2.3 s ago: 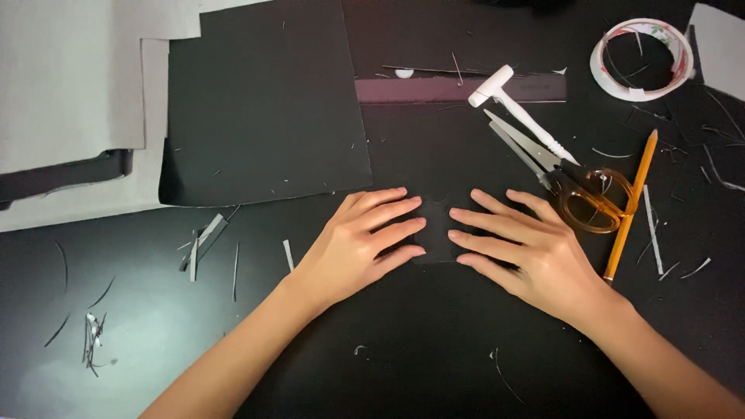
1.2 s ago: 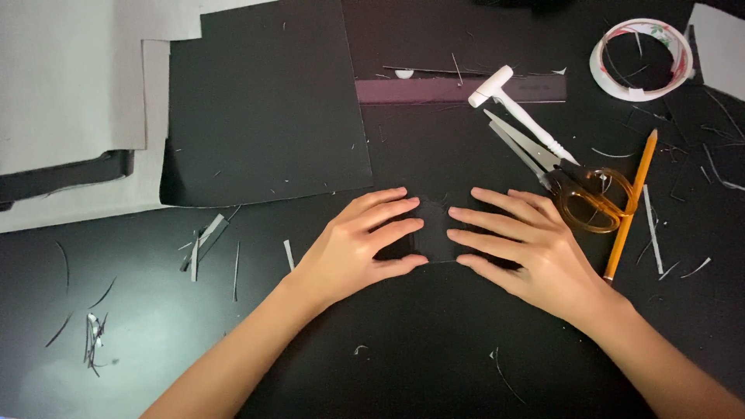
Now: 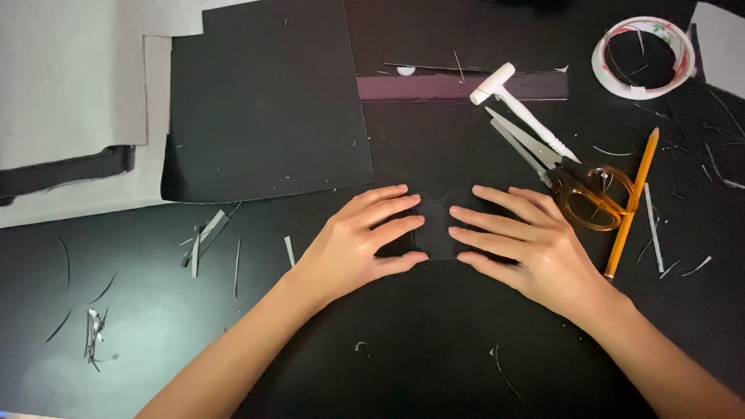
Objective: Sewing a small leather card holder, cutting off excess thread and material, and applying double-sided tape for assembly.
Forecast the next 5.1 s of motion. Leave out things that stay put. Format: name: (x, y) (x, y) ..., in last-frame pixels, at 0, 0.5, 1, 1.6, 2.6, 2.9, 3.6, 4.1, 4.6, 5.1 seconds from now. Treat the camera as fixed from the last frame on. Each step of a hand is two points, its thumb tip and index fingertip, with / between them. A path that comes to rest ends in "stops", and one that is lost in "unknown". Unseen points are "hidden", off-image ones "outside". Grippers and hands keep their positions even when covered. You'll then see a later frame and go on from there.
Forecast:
left hand: (425, 256)/(421, 224) (429, 255)/(420, 223) (439, 282)/(437, 241) (431, 265)/(439, 243) (430, 263)/(439, 242) (430, 264)/(439, 244) (431, 263)/(439, 243) (431, 265)/(440, 240) (401, 245)/(403, 237) (404, 242)/(408, 223)
right hand: (463, 256)/(451, 234) (463, 257)/(451, 234) (494, 235)/(471, 217) (476, 249)/(465, 238) (477, 254)/(465, 240) (476, 252)/(465, 240) (473, 253)/(463, 234) (450, 275)/(445, 242) stops

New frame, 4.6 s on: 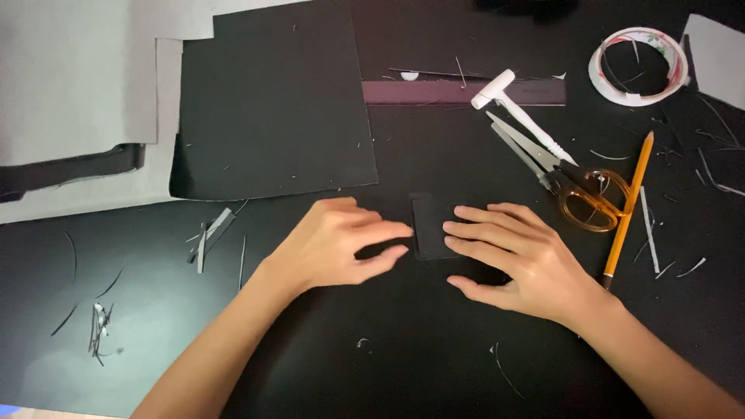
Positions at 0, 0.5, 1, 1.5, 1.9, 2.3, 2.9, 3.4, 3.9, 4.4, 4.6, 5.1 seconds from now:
left hand: (404, 244)/(406, 236) (406, 241)/(410, 223) (400, 229)/(405, 202) (401, 234)/(412, 220) (419, 245)/(411, 220) (432, 268)/(428, 236) (433, 270)/(428, 246) (433, 270)/(428, 246) (433, 268)/(428, 247) (430, 268)/(428, 247) (428, 266)/(428, 246) (409, 249)/(416, 238)
right hand: (447, 276)/(448, 247) (450, 276)/(448, 246) (450, 273)/(447, 246) (451, 272)/(448, 247) (455, 267)/(446, 248) (455, 268)/(445, 248) (479, 243)/(468, 229) (473, 247)/(467, 238) (471, 249)/(470, 240) (468, 254)/(465, 237) stops

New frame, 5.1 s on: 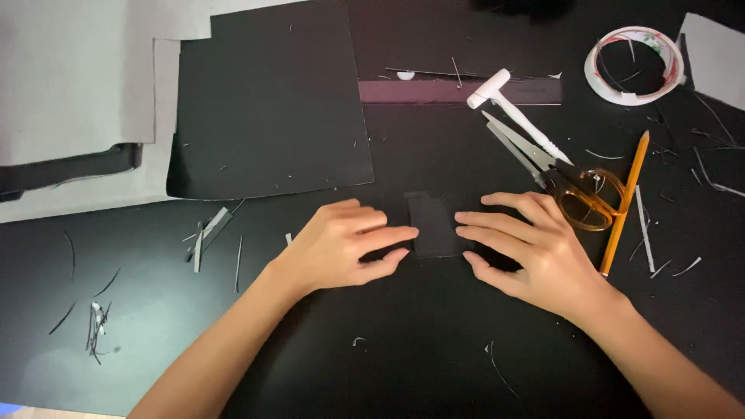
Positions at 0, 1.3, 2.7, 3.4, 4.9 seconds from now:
left hand: (405, 246)/(411, 235) (430, 247)/(419, 213) (430, 259)/(432, 234) (430, 261)/(431, 235) (426, 247)/(410, 212)
right hand: (466, 250)/(459, 234) (467, 250)/(460, 235) (467, 251)/(459, 234) (467, 252)/(458, 235) (443, 276)/(439, 247)

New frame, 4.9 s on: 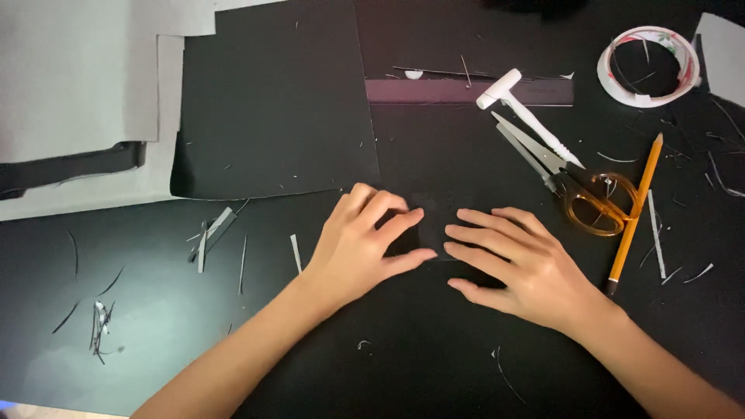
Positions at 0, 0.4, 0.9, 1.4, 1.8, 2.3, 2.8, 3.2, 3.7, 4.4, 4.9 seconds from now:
left hand: (433, 249)/(418, 214) (437, 253)/(417, 217) (437, 252)/(418, 216) (438, 252)/(419, 216) (437, 252)/(419, 215) (438, 259)/(419, 214) (438, 258)/(419, 214) (438, 257)/(420, 214) (437, 256)/(420, 213) (462, 300)/(447, 236) (458, 301)/(448, 233)
right hand: (450, 280)/(447, 250) (487, 237)/(484, 199) (475, 247)/(467, 204) (467, 254)/(467, 206) (466, 255)/(467, 206) (466, 255)/(467, 205) (466, 254)/(467, 203) (466, 254)/(467, 204) (466, 254)/(468, 204) (466, 254)/(467, 203) (467, 258)/(462, 238)

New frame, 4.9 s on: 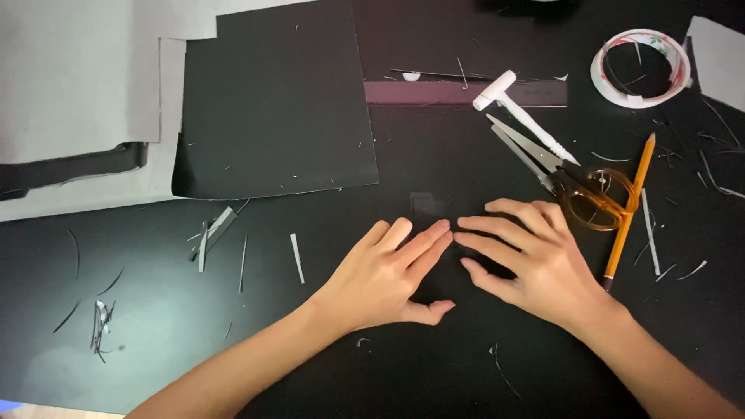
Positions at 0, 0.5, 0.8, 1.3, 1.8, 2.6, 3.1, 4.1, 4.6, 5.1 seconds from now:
small white piece of double-sided tape: (634, 101) (634, 101) (634, 101) (634, 101) (634, 101) (634, 101) (634, 101) hidden hidden (496, 181)
left hand: (455, 301)/(445, 233) (403, 216)/(410, 202) (426, 247)/(413, 212) (437, 257)/(446, 230) (437, 269)/(449, 229) (410, 258)/(433, 246) (425, 269)/(444, 243) (429, 271)/(434, 271) (433, 299)/(429, 283) (432, 307)/(426, 283)
right hand: (464, 258)/(459, 238) (464, 256)/(457, 239) (467, 258)/(458, 241) (482, 249)/(474, 215) (483, 242)/(461, 236) (485, 242)/(461, 237) (486, 243)/(462, 237) (629, 103)/(625, 94) (627, 103)/(633, 99) (509, 200)/(508, 180)

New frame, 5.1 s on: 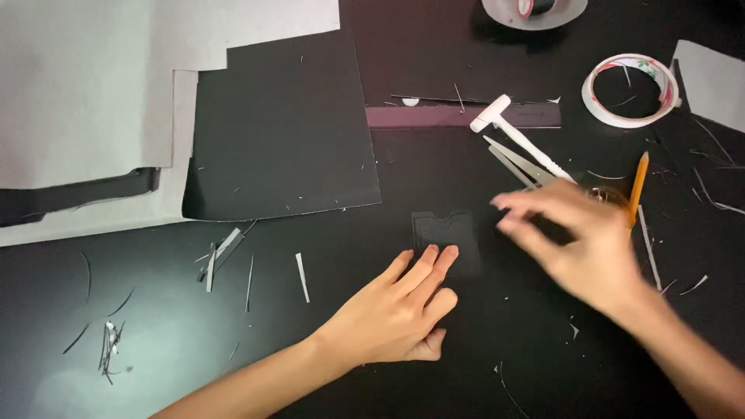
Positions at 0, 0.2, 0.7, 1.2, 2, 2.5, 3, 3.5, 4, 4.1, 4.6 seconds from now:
small white piece of double-sided tape: (495, 203) (482, 190) (485, 178) (475, 162) (467, 181) (469, 173) (481, 154) (470, 169) stops
left hand: (437, 326)/(430, 302) (438, 331)/(427, 302) (447, 340)/(427, 300) stops
right hand: (509, 219)/(507, 200) (481, 253)/(483, 189) (476, 242)/(487, 177) (465, 217)/(477, 160) (468, 216)/(469, 179) (466, 217)/(471, 173) (468, 218)/(480, 156) (464, 218)/(473, 168) stops

